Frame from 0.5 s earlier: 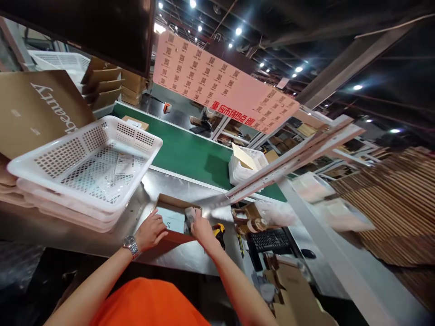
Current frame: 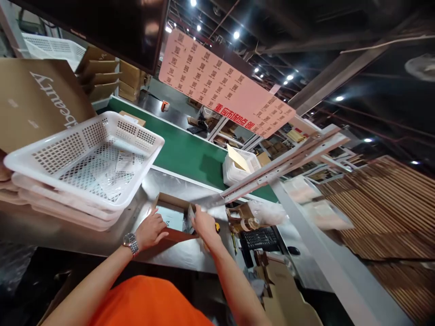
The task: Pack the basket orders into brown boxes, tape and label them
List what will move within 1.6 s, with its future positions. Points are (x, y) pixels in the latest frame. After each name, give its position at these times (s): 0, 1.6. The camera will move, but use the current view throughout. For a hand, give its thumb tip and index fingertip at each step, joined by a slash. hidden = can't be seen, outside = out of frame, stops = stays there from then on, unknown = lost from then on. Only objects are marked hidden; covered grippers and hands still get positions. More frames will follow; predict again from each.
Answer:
left hand: (168, 231)/(166, 230) (182, 215)/(182, 213)

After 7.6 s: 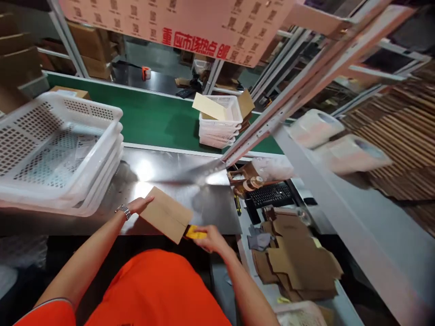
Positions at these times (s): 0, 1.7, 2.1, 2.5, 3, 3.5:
small brown cardboard box: (166, 215) (166, 199) stops
yellow and black tape dispenser: (195, 234) hidden hidden (211, 202) stops
white shipping label: (80, 149) (80, 149) (78, 153) (110, 155) (154, 225) (188, 243)
right hand: (199, 246)/(195, 237) (78, 140)/(80, 137) (69, 157)/(69, 147) (102, 171)/(103, 146) (145, 237)/(155, 210) (191, 262)/(188, 261)

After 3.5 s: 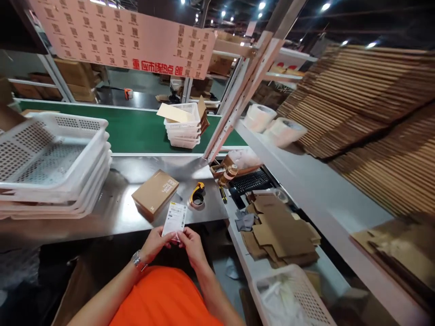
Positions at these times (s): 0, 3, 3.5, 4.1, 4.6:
white shipping label: (175, 220) (158, 199) (159, 190) (157, 192) (162, 184)
left hand: (177, 232)/(177, 234) (149, 209)/(154, 209) (157, 201)/(160, 200) (153, 214)/(157, 202) (129, 210)/(134, 208)
right hand: (177, 231)/(176, 235) (164, 189)/(168, 192) (164, 179)/(165, 180) (157, 178)/(162, 169) (141, 192)/(150, 180)

